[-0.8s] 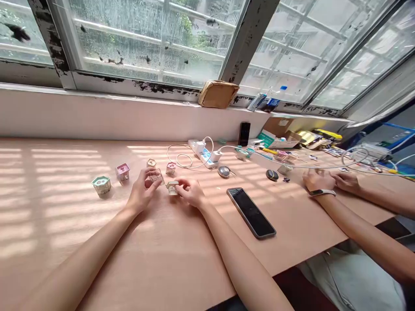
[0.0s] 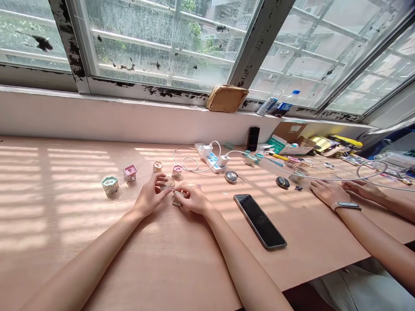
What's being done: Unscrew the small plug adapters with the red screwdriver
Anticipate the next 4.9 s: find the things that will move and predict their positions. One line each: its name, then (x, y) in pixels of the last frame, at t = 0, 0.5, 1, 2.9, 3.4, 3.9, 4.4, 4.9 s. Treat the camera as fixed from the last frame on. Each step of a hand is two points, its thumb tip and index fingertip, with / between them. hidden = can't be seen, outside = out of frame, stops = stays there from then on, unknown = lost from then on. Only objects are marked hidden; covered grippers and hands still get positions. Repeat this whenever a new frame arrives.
small cream and clear plug adapter: (177, 200) (187, 189) (190, 187) (187, 188) stops
clear plastic adapter shell: (167, 184) (171, 192) (170, 191) (158, 185) (161, 188) (162, 181) (163, 179) (163, 177)
left hand: (172, 189)/(166, 176) (175, 196)/(173, 184) (173, 192)/(171, 181) (162, 185)/(163, 174) (164, 188)/(168, 187) (164, 189)/(168, 186) (165, 190)/(170, 189) (165, 189)/(170, 189)
right hand: (176, 195)/(173, 193) (186, 188)/(186, 190) (188, 186)/(185, 182) unknown

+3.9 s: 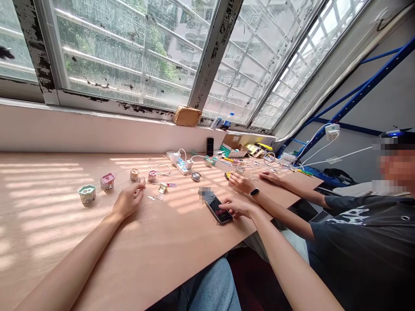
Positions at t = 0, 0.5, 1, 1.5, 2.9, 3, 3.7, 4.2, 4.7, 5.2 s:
small cream and clear plug adapter: (163, 188) (163, 188) (161, 187) (163, 189) (153, 184) (152, 183) (156, 188) stops
left hand: (143, 191)/(146, 189) (143, 192)/(147, 191) (143, 192)/(148, 191) (144, 192)/(148, 192) (149, 191)/(150, 194) (148, 189)/(147, 191) (151, 196)/(155, 184) stops
right hand: (216, 208)/(225, 207) (192, 186)/(193, 187) (167, 187)/(165, 182) (168, 193)/(160, 187) (159, 192)/(158, 184) (159, 196)/(159, 187) (165, 189)/(162, 181) (164, 190)/(160, 185) (163, 187)/(160, 188) (162, 189)/(157, 189)

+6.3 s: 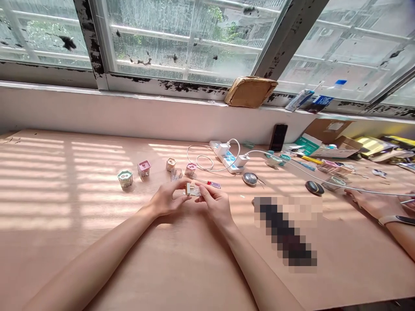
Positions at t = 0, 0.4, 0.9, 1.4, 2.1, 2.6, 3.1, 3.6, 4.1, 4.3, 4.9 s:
red-handled screwdriver: (211, 183) (211, 183) (211, 183) (211, 183) (211, 183) (211, 183) (211, 183) (211, 183) (211, 183) (212, 184) (221, 181)
small cream and clear plug adapter: (193, 189) (191, 186) (191, 187) (191, 190) (191, 191) (193, 188) (189, 185) (187, 188) (187, 188) (184, 182) (186, 183)
left hand: (189, 196)/(193, 183) (189, 193)/(192, 180) (188, 194)/(191, 179) (187, 196)/(194, 183) (188, 196)/(194, 185) (190, 195)/(192, 182) (188, 191)/(188, 177) (187, 191)/(191, 179) (186, 190)/(190, 177) (184, 186)/(184, 175) (185, 189)/(183, 177)
right hand: (199, 186)/(194, 183) (201, 186)/(196, 180) (197, 192)/(196, 181) (196, 197)/(191, 184) (196, 195)/(190, 186) (194, 196)/(195, 177) (194, 195)/(192, 180) (193, 194)/(187, 184) (197, 191)/(195, 180) (212, 186)/(212, 177) (219, 178)/(220, 179)

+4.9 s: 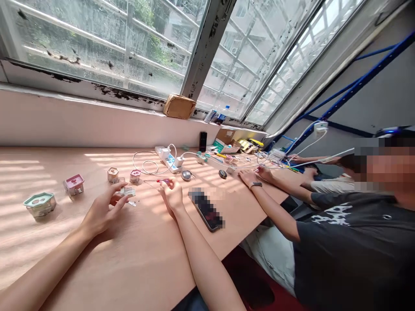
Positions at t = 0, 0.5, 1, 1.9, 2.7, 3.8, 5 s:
red-handled screwdriver: (162, 181) (166, 183) (160, 189) (147, 190) (146, 191) (150, 190) (145, 191)
small cream and clear plug adapter: (128, 191) (127, 193) (129, 191) (130, 191) (132, 191) (133, 198) (131, 194)
left hand: (127, 196)/(126, 184) (127, 197)/(126, 184) (128, 194)/(129, 184) (129, 195)/(132, 185) (130, 195)/(132, 185) (133, 201)/(136, 192) (132, 198)/(132, 188)
right hand: (161, 180)/(162, 180) (165, 177)/(166, 178) (162, 179)/(164, 180) (153, 182)/(156, 183) (153, 182)/(156, 184) (154, 181)/(158, 183) (149, 185)/(153, 186)

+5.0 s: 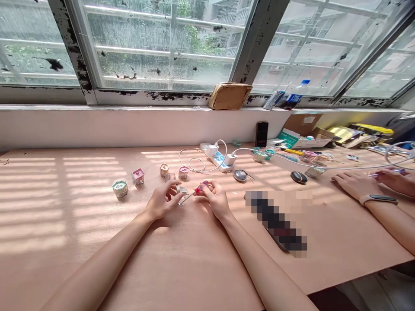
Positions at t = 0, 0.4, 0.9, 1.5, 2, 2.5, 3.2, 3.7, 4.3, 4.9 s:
red-handled screwdriver: (199, 189) (205, 187) (207, 184) (207, 184) (205, 185) (210, 184) (207, 185) (210, 184) stops
left hand: (183, 194)/(182, 184) (177, 193)/(180, 181) (181, 198)/(186, 187) (182, 199)/(185, 188) (182, 197)/(185, 197) (180, 197)/(184, 197) (179, 195)/(184, 197) (180, 195)/(186, 191) (179, 195)/(185, 192) (178, 193)/(182, 195)
right hand: (200, 183)/(202, 185) (207, 180)/(209, 182) (212, 178)/(213, 180) (211, 178)/(212, 180) (211, 178)/(211, 179) (216, 176)/(217, 179) stops

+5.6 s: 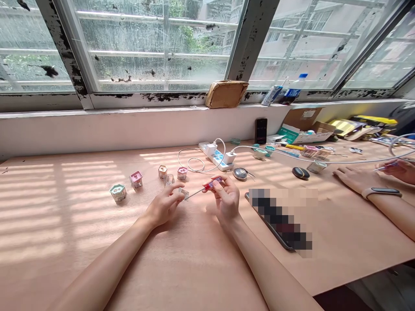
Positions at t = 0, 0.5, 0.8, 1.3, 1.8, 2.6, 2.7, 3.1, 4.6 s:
left hand: (180, 197)/(184, 201) (180, 199)/(186, 202) (180, 199)/(187, 196) (181, 200)/(183, 191) (182, 200)/(182, 192) (181, 198)/(180, 188) (181, 198)/(180, 188) (181, 200)/(181, 189) (182, 202)/(188, 200)
right hand: (213, 180)/(213, 179) (210, 179)/(211, 179) (208, 178)/(210, 180) (212, 176)/(214, 180) (214, 176)/(220, 181) (213, 175)/(213, 177) (213, 176)/(211, 176) (207, 179)/(208, 177) (198, 189)/(200, 189)

